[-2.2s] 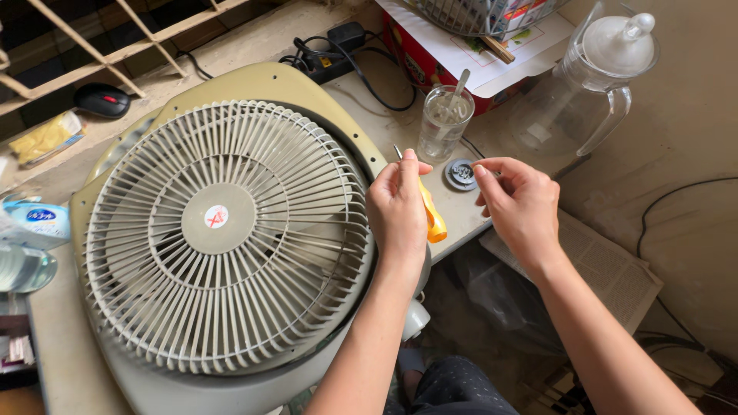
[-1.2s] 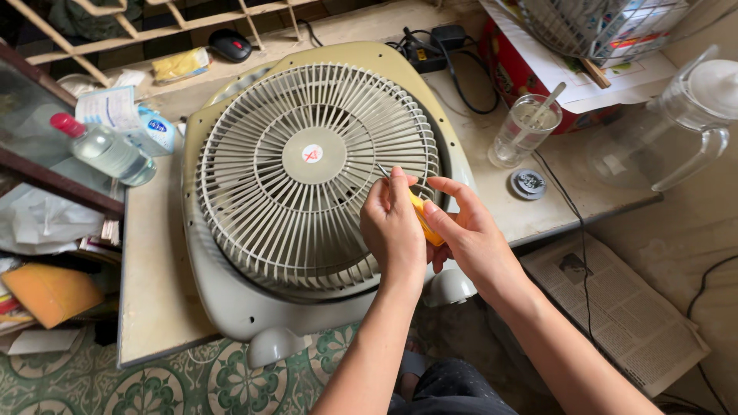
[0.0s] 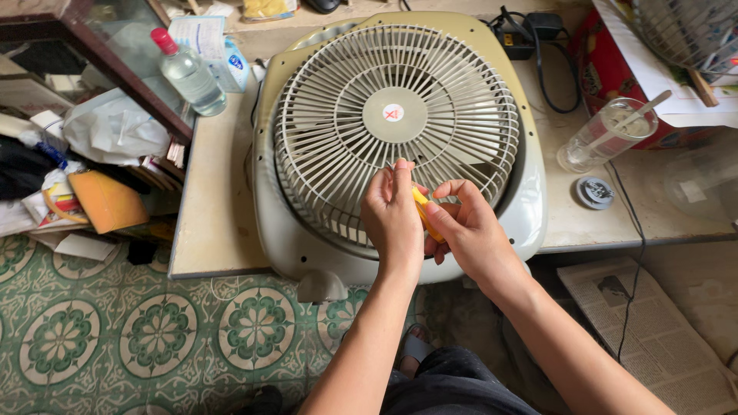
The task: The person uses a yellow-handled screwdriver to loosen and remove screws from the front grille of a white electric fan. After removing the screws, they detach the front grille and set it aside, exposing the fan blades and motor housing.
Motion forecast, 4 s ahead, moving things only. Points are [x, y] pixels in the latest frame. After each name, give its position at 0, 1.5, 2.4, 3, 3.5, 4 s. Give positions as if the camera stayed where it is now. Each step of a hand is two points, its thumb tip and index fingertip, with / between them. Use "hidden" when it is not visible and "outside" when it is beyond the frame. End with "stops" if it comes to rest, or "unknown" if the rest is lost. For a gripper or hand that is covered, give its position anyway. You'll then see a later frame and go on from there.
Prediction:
yellow-handled screwdriver: [422, 204] [356, 210] [304, 229] [309, 250] [307, 251] [333, 231]
left hand: [401, 163]/[417, 174] [326, 207]/[336, 206] [308, 224]/[319, 234] [272, 236]/[296, 227] [280, 239]/[303, 232] [296, 228]/[306, 218]
right hand: [430, 204]/[436, 199] [363, 222]/[356, 208] [324, 258]/[326, 224] [314, 278]/[314, 244] [316, 276]/[312, 241] [342, 250]/[336, 217]

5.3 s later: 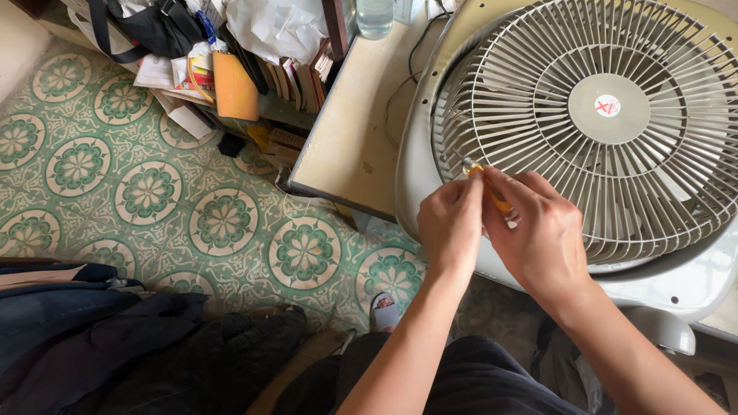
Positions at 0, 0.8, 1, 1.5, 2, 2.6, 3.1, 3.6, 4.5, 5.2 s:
yellow-handled screwdriver: [477, 174] [422, 175] [420, 173] [424, 176] [421, 174] [420, 175] [421, 175] [422, 174] [422, 157] [423, 163]
left hand: [475, 174]/[485, 193] [427, 172]/[415, 170] [425, 171]/[413, 170] [431, 179]/[421, 177] [426, 172]/[416, 171] [424, 172]/[415, 171] [425, 174]/[416, 171] [427, 171]/[417, 170] [429, 156]/[421, 151] [429, 163]/[421, 154]
right hand: [483, 199]/[487, 163] [510, 182]/[521, 147] [509, 183]/[525, 146] [492, 196]/[505, 152] stops

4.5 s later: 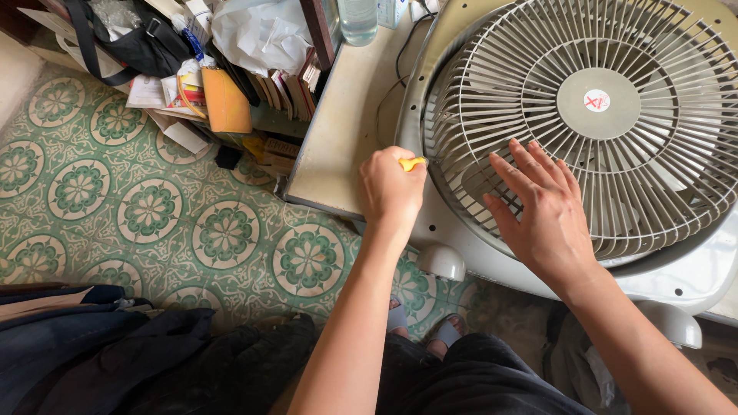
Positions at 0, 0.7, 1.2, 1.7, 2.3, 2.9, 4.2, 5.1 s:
yellow-handled screwdriver: [414, 163] [415, 169] [417, 164] [419, 162] [432, 147] [434, 145] [441, 134] [434, 137]
left hand: [421, 161]/[413, 156] [422, 168]/[413, 159] [423, 164]/[416, 153] [426, 164]/[425, 151] [446, 156]/[435, 143] [447, 152]/[431, 146] [449, 151]/[436, 141] [446, 155]/[442, 143]

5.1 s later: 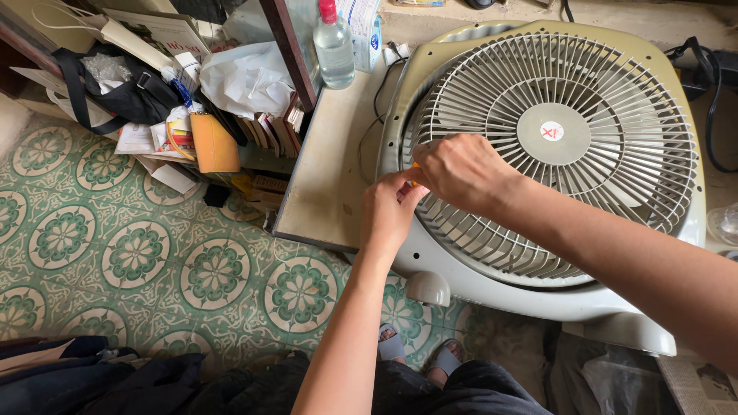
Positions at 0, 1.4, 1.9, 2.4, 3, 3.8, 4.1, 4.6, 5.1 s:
right hand: [408, 176]/[434, 168] [433, 175]/[428, 168] [424, 183]/[401, 172] [404, 177]/[430, 162] [407, 175]/[429, 163] [407, 176]/[428, 168] [420, 179]/[428, 164] [431, 175]/[423, 167] [433, 176]/[415, 169]

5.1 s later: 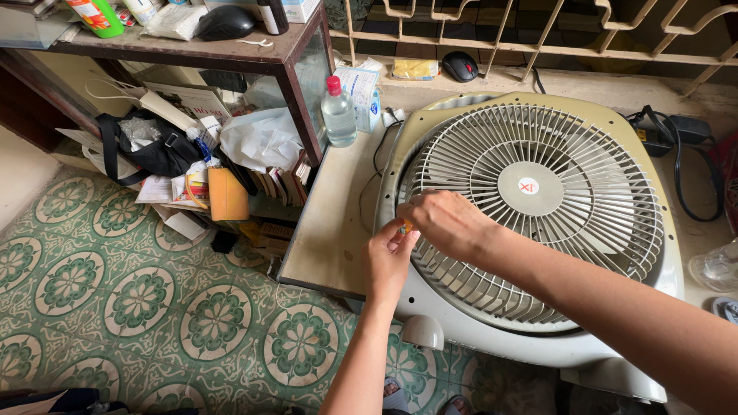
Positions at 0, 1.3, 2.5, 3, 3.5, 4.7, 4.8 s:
right hand: [426, 224]/[409, 218] [394, 223]/[419, 217] [416, 222]/[401, 208] [416, 221]/[399, 214] [394, 227]/[422, 211] [397, 225]/[417, 214] [400, 225]/[417, 215]

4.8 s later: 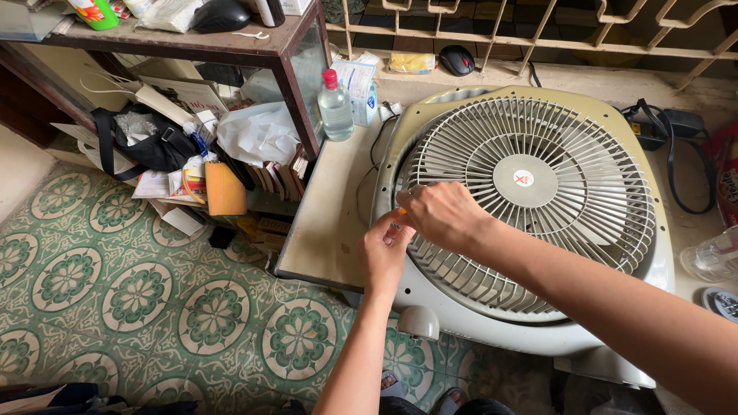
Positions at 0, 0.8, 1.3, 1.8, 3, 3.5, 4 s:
right hand: [397, 219]/[414, 209] [418, 216]/[400, 209] [383, 220]/[420, 209] [387, 217]/[413, 204] [417, 213]/[405, 206] [394, 229]/[399, 206] [385, 218]/[422, 212]

